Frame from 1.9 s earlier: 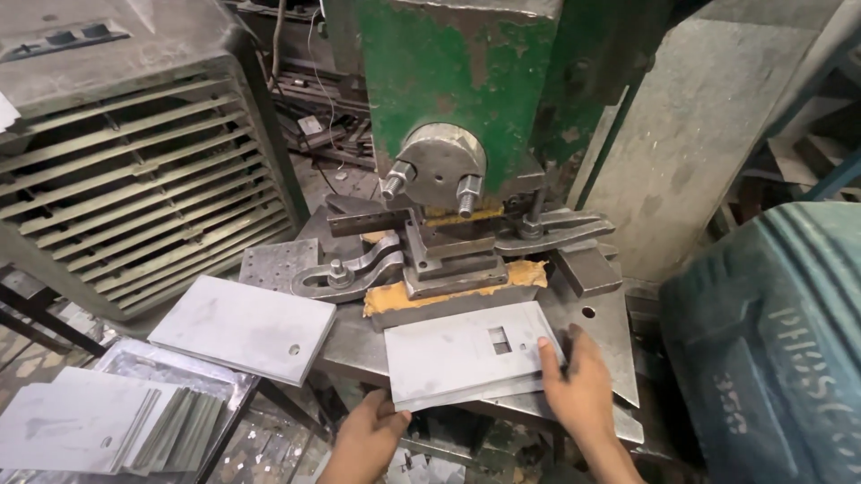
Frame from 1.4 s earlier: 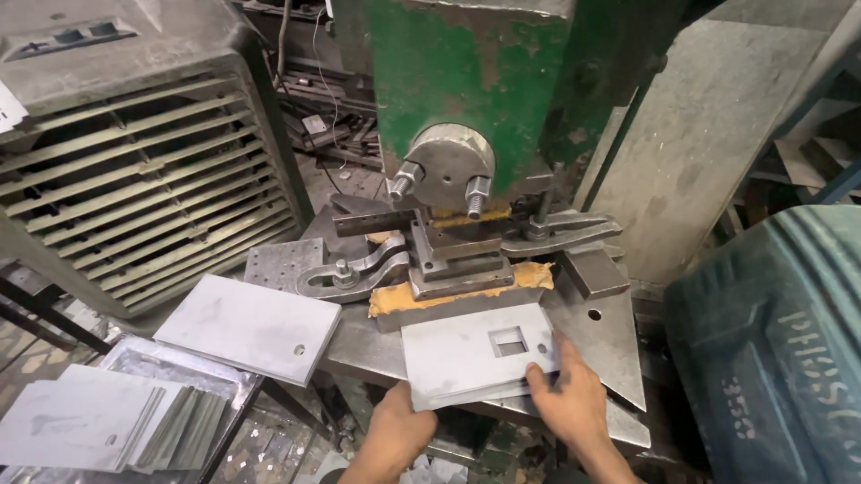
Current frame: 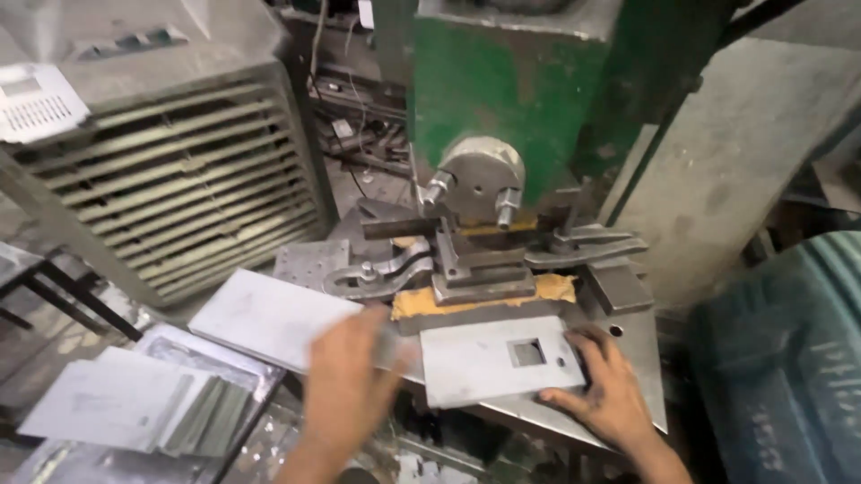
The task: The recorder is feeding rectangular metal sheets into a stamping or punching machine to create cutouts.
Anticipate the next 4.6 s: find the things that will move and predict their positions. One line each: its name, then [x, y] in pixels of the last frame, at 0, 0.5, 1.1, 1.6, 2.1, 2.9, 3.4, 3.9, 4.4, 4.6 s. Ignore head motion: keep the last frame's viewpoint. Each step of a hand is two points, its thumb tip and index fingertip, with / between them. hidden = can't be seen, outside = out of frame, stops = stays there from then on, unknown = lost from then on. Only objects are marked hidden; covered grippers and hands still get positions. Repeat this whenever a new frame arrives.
grey rectangular metal sheet: [276, 320] [266, 321] [239, 320] [310, 312] [437, 251] [440, 254] [442, 252] [444, 254] [450, 260] [473, 292]
left hand: [413, 351]/[375, 306] [208, 331]/[198, 361] [149, 349]/[168, 360] [216, 350]/[230, 353] [367, 288]/[377, 286] [378, 306]/[365, 267] [376, 308]/[365, 268] [378, 305]/[366, 269] [401, 317]/[384, 284] [357, 345]/[340, 313]
right hand: [541, 399]/[565, 335] [546, 371]/[566, 326] [547, 382]/[561, 348] [519, 379]/[514, 369] [490, 268]/[489, 272] [492, 269]/[493, 284] [492, 270]/[493, 285] [494, 270]/[495, 286] [503, 266]/[497, 270] [526, 298]/[523, 304]

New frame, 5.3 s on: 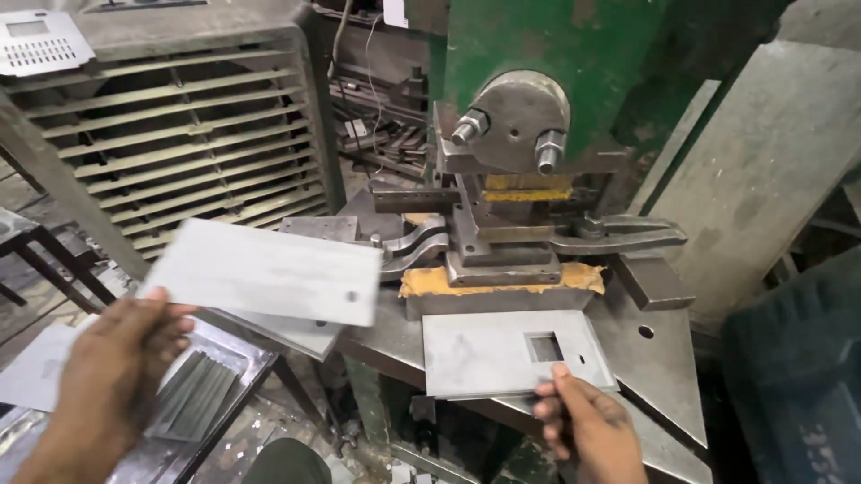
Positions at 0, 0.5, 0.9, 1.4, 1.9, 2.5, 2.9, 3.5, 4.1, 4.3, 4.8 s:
grey rectangular metal sheet: [262, 272] [447, 260] [460, 230] [462, 232] [465, 230] [467, 228] [467, 241] [538, 347] [513, 353] stops
grey rectangular metal sheet: hidden [266, 295] [266, 295] [266, 295] [266, 295] [266, 295] [266, 295] [266, 295] [254, 277] [361, 267] [438, 241]
left hand: [153, 293]/[168, 296] [365, 286]/[369, 289] [392, 269]/[375, 259] [394, 286]/[374, 249] [397, 289]/[375, 253] [400, 290]/[377, 248] [406, 322]/[388, 271] [232, 281]/[164, 291] [133, 285]/[149, 286] [245, 287]/[259, 284] [354, 267]/[360, 266]
right hand: [561, 372]/[545, 392] [498, 297]/[488, 298] [502, 253]/[503, 274] [504, 255]/[504, 273] [502, 256]/[503, 275] [506, 255]/[507, 274] [515, 258]/[509, 270] [591, 378]/[584, 380] [561, 365]/[545, 385] [534, 352]/[520, 365] [511, 308]/[500, 303]

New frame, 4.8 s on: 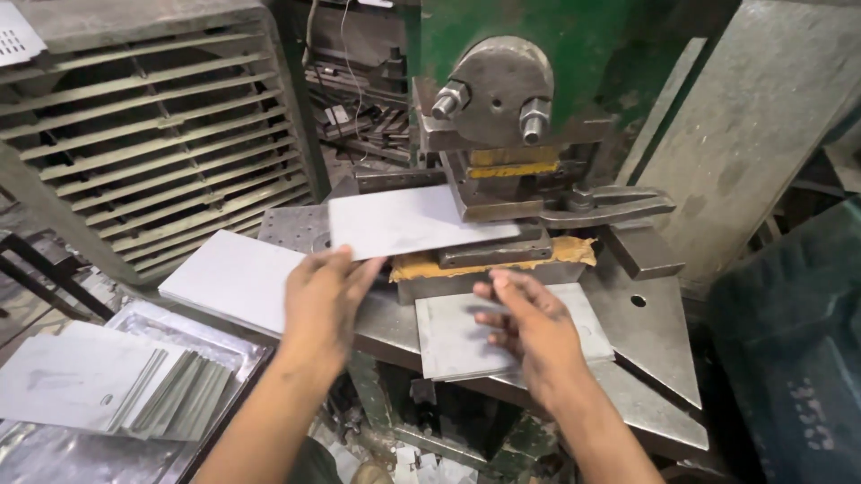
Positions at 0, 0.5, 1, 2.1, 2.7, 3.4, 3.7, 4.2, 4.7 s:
grey rectangular metal sheet: [422, 221] [445, 215] [452, 214] [447, 207] [491, 311] [504, 332] stops
grey rectangular metal sheet: [249, 284] [249, 284] [249, 284] [249, 284] [249, 284] [241, 297] [220, 297] [433, 260] [439, 212]
left hand: [340, 252]/[347, 252] [381, 247]/[355, 229] [386, 267]/[361, 231] [391, 263]/[356, 217] [380, 354]/[381, 350] [178, 311]/[169, 333] [99, 318]/[121, 331] [338, 282]/[347, 286] [374, 254]/[352, 230]
right hand: [500, 284]/[490, 280] [502, 236]/[500, 249] [506, 235]/[502, 248] [505, 241]/[498, 251] [535, 328]/[531, 336] [562, 342]/[552, 370] [561, 347]/[550, 372] [496, 305]/[485, 303] [494, 233]/[494, 251]

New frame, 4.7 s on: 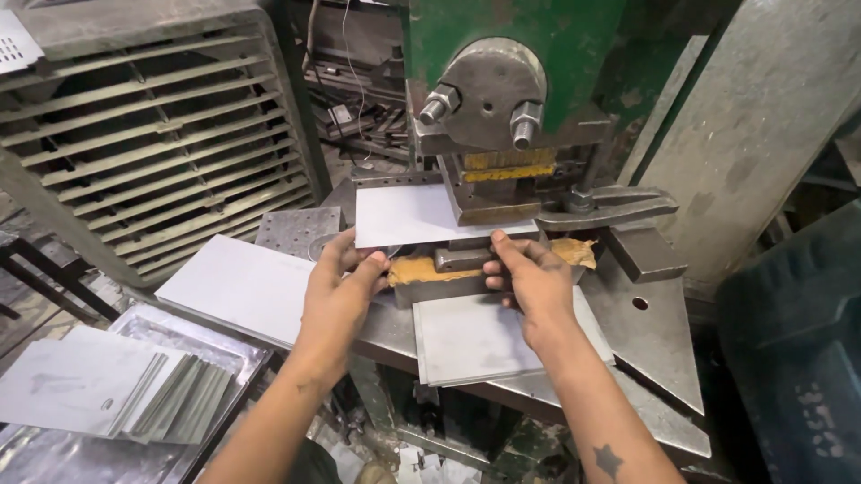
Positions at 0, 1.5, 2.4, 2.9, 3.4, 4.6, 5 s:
grey rectangular metal sheet: [441, 215] [455, 216] [507, 333] [502, 334] [511, 337] [472, 369] [491, 333]
left hand: [376, 257]/[355, 233] [389, 288]/[359, 232] [412, 396]/[411, 357] [420, 415]/[417, 361] [443, 409]/[422, 375] [384, 415]/[380, 393] [416, 396]/[408, 366]
right hand: [498, 235]/[498, 254] [511, 236]/[504, 258] [563, 356]/[549, 360] [578, 342]/[600, 322] [567, 372]/[598, 325] [536, 420]/[568, 344] [548, 374]/[584, 317]

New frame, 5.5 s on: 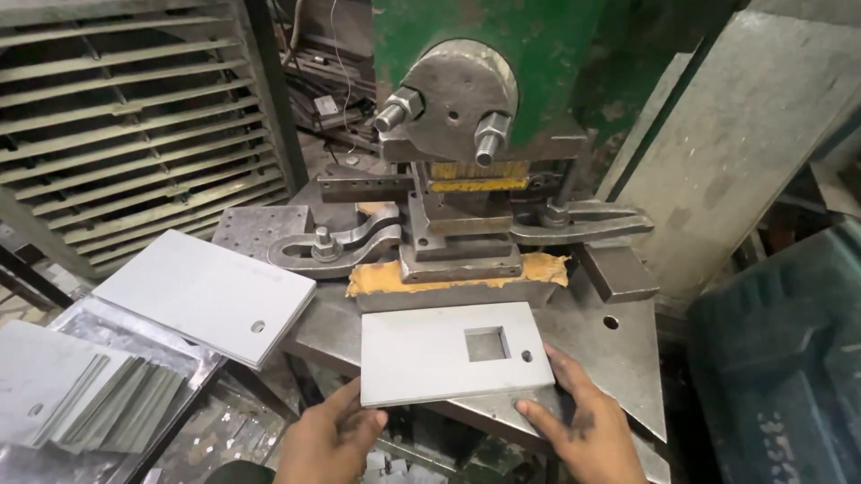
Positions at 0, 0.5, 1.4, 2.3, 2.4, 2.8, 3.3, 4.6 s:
grey rectangular metal sheet: [206, 296] [206, 296] [206, 296] [206, 296] [206, 296] [221, 292] [204, 277] [413, 220]
left hand: [382, 415]/[370, 380] [388, 417]/[366, 384] [385, 413]/[362, 389] [382, 414]/[357, 388] [367, 410]/[351, 374] [144, 271]/[99, 275] [125, 302]/[132, 313] [339, 266]/[324, 239]
right hand: [520, 403]/[541, 343] [521, 397]/[554, 354] [524, 397]/[551, 348] [514, 398]/[541, 341] [513, 402]/[541, 339] [505, 399]/[542, 345] [505, 394]/[541, 345] [462, 246]/[465, 261]

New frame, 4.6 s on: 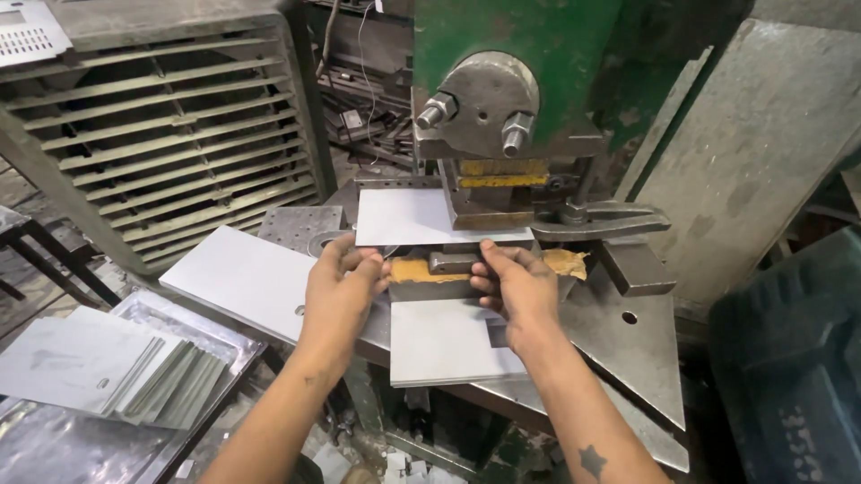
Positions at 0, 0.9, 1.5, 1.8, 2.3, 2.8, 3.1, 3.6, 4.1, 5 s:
grey rectangular metal sheet: [441, 218] [449, 220] [448, 219] [452, 219] [462, 240] [479, 335] stops
grey rectangular metal sheet: [252, 281] [252, 281] [252, 281] [252, 281] [252, 281] [252, 284] [231, 295] [373, 254] [443, 219] [455, 218]
left hand: [373, 259]/[358, 236] [382, 275]/[361, 237] [379, 277]/[360, 237] [382, 279]/[361, 235] [388, 302]/[370, 269] [210, 284]/[135, 290] [140, 298]/[143, 314] [267, 267]/[274, 265] [371, 256]/[359, 245] [384, 284]/[362, 242]
right hand: [486, 244]/[488, 258] [493, 245]/[494, 258] [494, 248]/[497, 259] [497, 248]/[496, 262] [515, 244]/[509, 250] [525, 358]/[516, 376] [534, 365]/[523, 392] [474, 332]/[464, 329] [488, 241]/[492, 262] [496, 240]/[499, 261]

